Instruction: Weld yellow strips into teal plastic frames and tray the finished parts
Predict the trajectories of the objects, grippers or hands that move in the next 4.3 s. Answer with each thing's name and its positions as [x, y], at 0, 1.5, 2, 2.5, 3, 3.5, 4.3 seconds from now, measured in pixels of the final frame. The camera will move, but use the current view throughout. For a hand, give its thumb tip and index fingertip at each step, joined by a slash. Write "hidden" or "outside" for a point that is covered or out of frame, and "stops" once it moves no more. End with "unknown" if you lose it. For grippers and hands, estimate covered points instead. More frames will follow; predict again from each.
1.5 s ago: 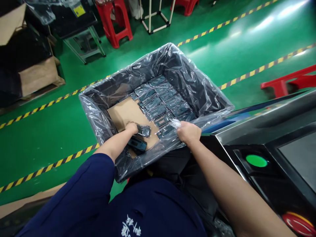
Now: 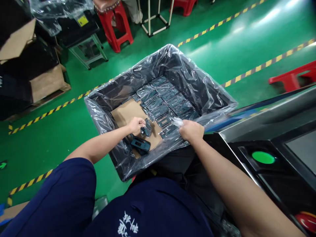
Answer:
bunch of crumpled clear plastic bags: [177, 122] [167, 127] [178, 120] [179, 121] [179, 121] [152, 135] [184, 121]
teal plastic frame: [146, 128] [141, 121] stops
teal plastic frame: [165, 122] [165, 122] [165, 122] [164, 119] [162, 127] [140, 140] hidden
left hand: [145, 126]/[145, 125] [164, 123]/[165, 121] [162, 122]/[160, 122] [166, 120]/[164, 120] [161, 129]/[160, 128] [145, 135]/[144, 133] [159, 130]/[157, 129]
right hand: [183, 127]/[181, 127] [161, 134]/[161, 121] [183, 124]/[181, 120] [182, 125]/[183, 122] [175, 123]/[176, 118] [155, 133]/[151, 131] [188, 124]/[190, 123]

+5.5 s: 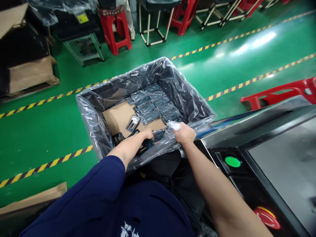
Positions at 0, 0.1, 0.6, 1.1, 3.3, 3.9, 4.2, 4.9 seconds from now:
bunch of crumpled clear plastic bags: [174, 125] [174, 125] [156, 129] [150, 137] [169, 131] [169, 131] [165, 132] [155, 134]
teal plastic frame: [153, 132] [153, 131] [144, 132] [143, 140] hidden hidden hidden hidden
teal plastic frame: hidden hidden hidden hidden [145, 134] [149, 136] [150, 126] [143, 135]
right hand: [175, 128]/[177, 128] [175, 128]/[177, 126] [153, 131]/[154, 122] [153, 135]/[148, 132] [174, 134]/[171, 133] [172, 134]/[171, 132] unknown

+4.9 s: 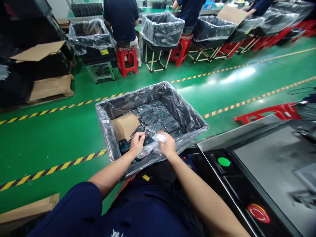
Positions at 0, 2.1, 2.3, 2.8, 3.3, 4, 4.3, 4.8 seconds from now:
bunch of crumpled clear plastic bags: [159, 138] [169, 139] stops
teal plastic frame: [149, 139] [157, 145] stops
teal plastic frame: [155, 127] [155, 127] [155, 127] [157, 128] [157, 132] [145, 140] [147, 142] hidden
left hand: [143, 135]/[143, 135] [155, 135]/[153, 134] [154, 133]/[152, 129] [155, 135]/[151, 129] [156, 141]/[151, 134] [141, 145]/[144, 135] [148, 145]/[152, 135] [150, 141]/[154, 137]
right hand: [160, 139]/[157, 135] [174, 138]/[171, 136] stops

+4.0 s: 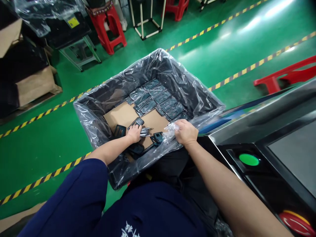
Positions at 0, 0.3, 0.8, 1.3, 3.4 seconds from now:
left hand: [141, 139]/[142, 127] [148, 137]/[151, 125] [150, 133]/[153, 127] unknown

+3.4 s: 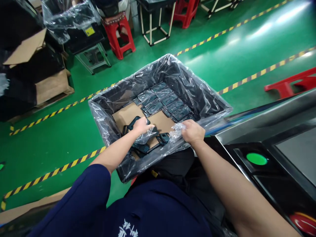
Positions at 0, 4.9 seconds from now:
small clear plastic bag: [144, 136] [133, 131]
left hand: [150, 125]/[146, 124] [137, 117]/[136, 119]

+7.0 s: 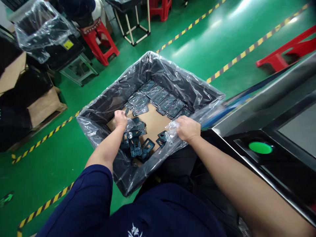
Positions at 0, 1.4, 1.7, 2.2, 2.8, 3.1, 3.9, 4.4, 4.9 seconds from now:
teal plastic frame: [134, 123] [138, 125] [138, 117] stops
small clear plastic bag: [123, 124] [124, 125] [123, 122] [116, 122] [129, 126] stops
left hand: [123, 113]/[125, 114] [137, 121]/[137, 120] [121, 112]/[122, 113] [131, 121]/[130, 121] [144, 133]/[146, 131] [144, 131]/[144, 129] [141, 127]/[142, 127] [142, 129]/[145, 126] [144, 128]/[143, 128]

